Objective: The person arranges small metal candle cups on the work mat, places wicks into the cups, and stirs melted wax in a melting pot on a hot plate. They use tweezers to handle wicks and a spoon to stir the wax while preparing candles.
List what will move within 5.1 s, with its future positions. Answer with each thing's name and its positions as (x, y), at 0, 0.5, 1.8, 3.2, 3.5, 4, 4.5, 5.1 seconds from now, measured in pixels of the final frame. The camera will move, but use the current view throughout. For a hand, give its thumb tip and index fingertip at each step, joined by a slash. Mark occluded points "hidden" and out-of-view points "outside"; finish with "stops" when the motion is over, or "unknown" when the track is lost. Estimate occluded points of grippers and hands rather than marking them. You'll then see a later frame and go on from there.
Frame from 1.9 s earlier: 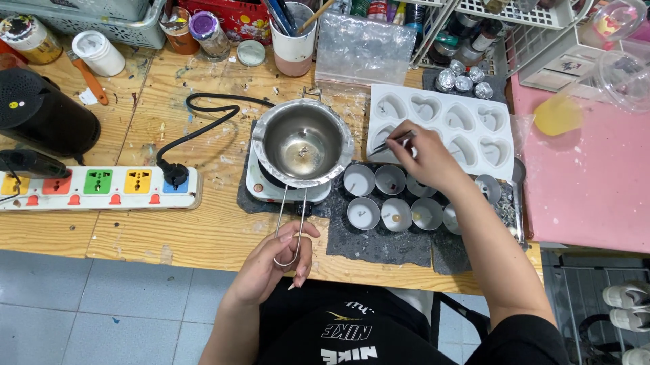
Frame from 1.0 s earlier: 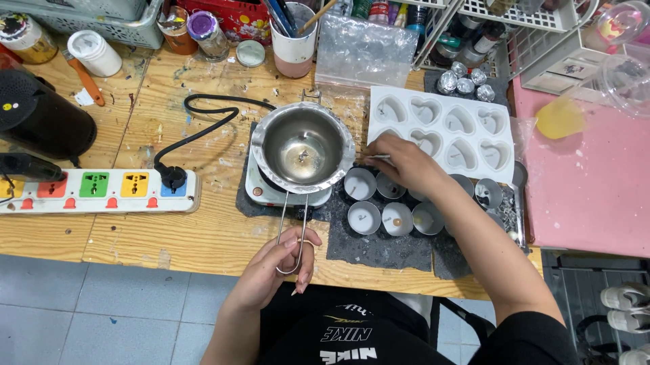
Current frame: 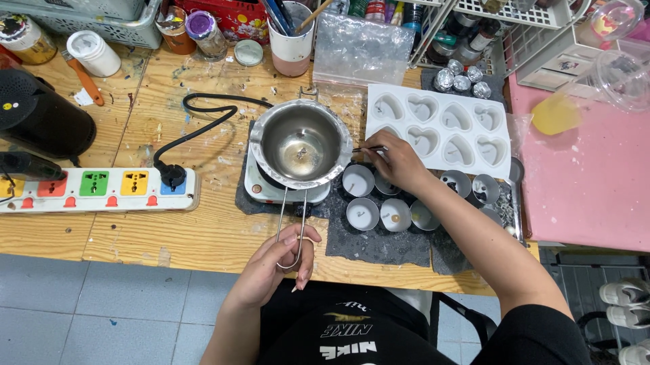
metal tweezers: (370, 149) (398, 127) (411, 157) (380, 151) (377, 153) stops
left hand: (292, 234)/(317, 241) (292, 235)/(316, 241) (337, 167)/(332, 161) (266, 234)/(285, 243) (288, 237)/(307, 242) (289, 242)/(310, 248) stops
right hand: (366, 152)/(366, 147) (395, 131)/(398, 127) (417, 156)/(413, 155) (381, 154)/(383, 149) (376, 156)/(378, 151) (372, 162)/(373, 153) (374, 160)/(379, 156) (378, 162)/(382, 156)

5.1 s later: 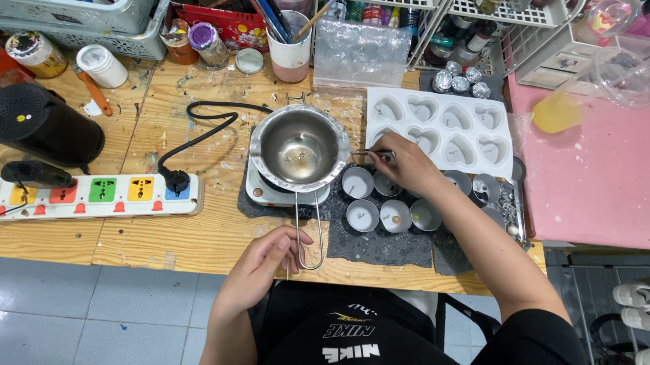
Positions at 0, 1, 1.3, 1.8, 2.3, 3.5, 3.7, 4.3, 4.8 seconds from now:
metal tweezers: (373, 153) (371, 145) (409, 136) (405, 156) (377, 139) (409, 137) (408, 125) (368, 149) (369, 141)
left hand: (285, 238)/(308, 245) (282, 241)/(304, 248) (256, 216)/(255, 201) (338, 176)/(336, 165) (307, 157)/(307, 142) (339, 157)/(337, 147) (315, 156)/(316, 139) (296, 197)/(291, 188) (307, 237)/(312, 243)
right hand: (371, 157)/(376, 152) (369, 151)/(372, 146) (406, 139)/(412, 134) (411, 156)/(418, 149) (374, 141)/(379, 136) (409, 134)/(415, 133) (404, 124)/(410, 122) (362, 157)/(366, 149) (367, 141)/(371, 139)

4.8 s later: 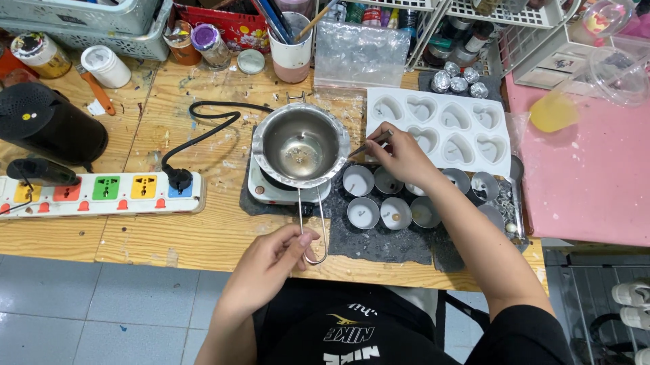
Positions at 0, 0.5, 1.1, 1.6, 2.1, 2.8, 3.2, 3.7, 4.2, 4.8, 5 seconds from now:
metal tweezers: (370, 144) (373, 136) (397, 116) (351, 125) (350, 126) (345, 124) (350, 122) (349, 128) (351, 130) (357, 136) (357, 138)
left hand: (309, 238)/(314, 245) (292, 230)/(304, 234) (284, 230)/(296, 233) (281, 229)/(294, 232) (278, 229)/(291, 232) stops
right hand: (368, 144)/(372, 142) (369, 133)/(370, 139) (398, 104)/(397, 113) (353, 138)/(354, 132) (348, 136)/(351, 131) (347, 130)/(346, 128) (345, 130)/(349, 131) (340, 139)/(346, 131) (348, 143)/(348, 142) (353, 154)/(356, 151) (353, 155)/(348, 150)

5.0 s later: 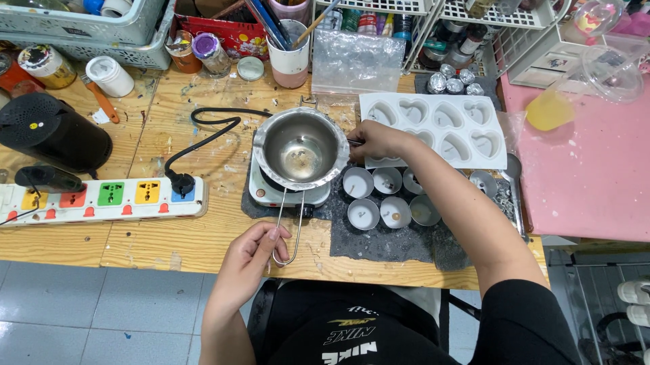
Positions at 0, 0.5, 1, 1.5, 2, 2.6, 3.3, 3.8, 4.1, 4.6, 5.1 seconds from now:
metal tweezers: (355, 141) (374, 122) (455, 204) (496, 251) (532, 261) (497, 267) (546, 140) (555, 148) (611, 144) (585, 198) (590, 199)
left hand: (276, 232)/(289, 238) (270, 234)/(281, 245) (284, 237)/(302, 247) (356, 269)/(345, 250) (372, 259)/(368, 255) (445, 278)/(446, 267) (415, 172)/(402, 157) (389, 151)/(383, 145) (433, 170)/(426, 153) (470, 263)/(477, 252) (466, 276)/(472, 272)
right hand: (352, 158)/(347, 153) (362, 136)/(361, 135) (498, 152)/(464, 164) (490, 252)/(497, 247) (519, 270)/(510, 265) (471, 271)/(475, 275) (507, 156)/(520, 154) (506, 161)/(511, 154) (586, 143)/(553, 156) (553, 199)/(569, 212) (523, 155)/(522, 145)

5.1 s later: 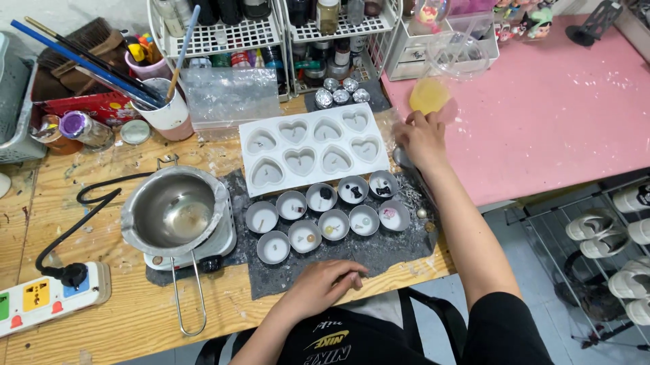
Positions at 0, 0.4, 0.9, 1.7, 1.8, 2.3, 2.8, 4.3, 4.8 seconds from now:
metal spoon: (410, 171) (410, 171) (410, 171) (441, 168) (459, 160) (458, 165) (450, 167) (454, 154) (454, 154)
small clear zip bag: (389, 124) (389, 124) (389, 124) (389, 124) (389, 124) (389, 124) (389, 124) (399, 133) (381, 153)
left hand: (356, 277)/(365, 271) (355, 277)/(363, 272) (363, 273)/(365, 264) (374, 270)/(375, 263) (373, 270)/(375, 264) (372, 270)/(373, 265) (373, 272)/(374, 266) (375, 259)/(375, 253) (386, 210)/(365, 154)
right hand: (401, 141)/(397, 132) (412, 144)/(416, 137) (429, 201)/(439, 197) (467, 179)/(471, 178) (483, 178)/(487, 178) (465, 191)/(469, 185) (459, 193)/(463, 185) (410, 147)/(415, 143) (404, 181)/(408, 183)

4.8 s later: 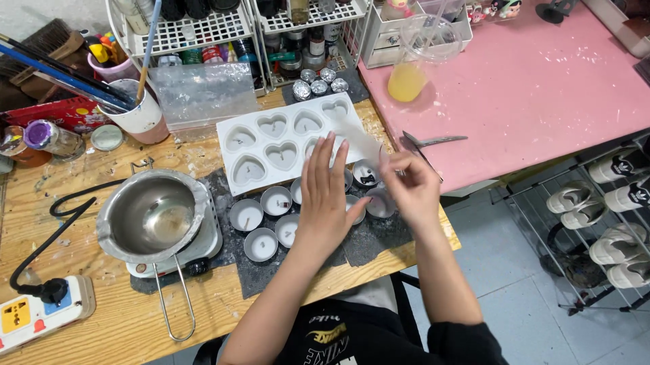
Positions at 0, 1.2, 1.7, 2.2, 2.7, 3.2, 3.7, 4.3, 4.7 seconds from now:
small clear zip bag: (360, 143) (352, 196) (362, 196) (372, 204) (376, 202) (376, 203) (379, 204) (328, 233) (310, 299)
white pearl bead: (406, 199) (406, 199) (409, 201) (387, 207) hidden hidden hidden hidden hidden
gold bead charm: (414, 210) (414, 210) hidden hidden hidden (425, 202) hidden hidden hidden
left hand: (369, 200)/(343, 144) (361, 217)/(358, 176) (373, 224)/(362, 171) (380, 229)/(380, 181) (383, 226)/(378, 177) (383, 227)/(380, 179) (386, 228)/(382, 179) (354, 261)/(331, 201) (316, 333)/(327, 268)
right hand: (384, 170)/(388, 171) (433, 186)/(437, 178) (406, 207)/(413, 201) (393, 214)/(390, 196) (414, 213)/(418, 202) (422, 208)/(430, 199) (408, 214)/(414, 202) (405, 212)/(408, 207) (364, 220)/(363, 214)

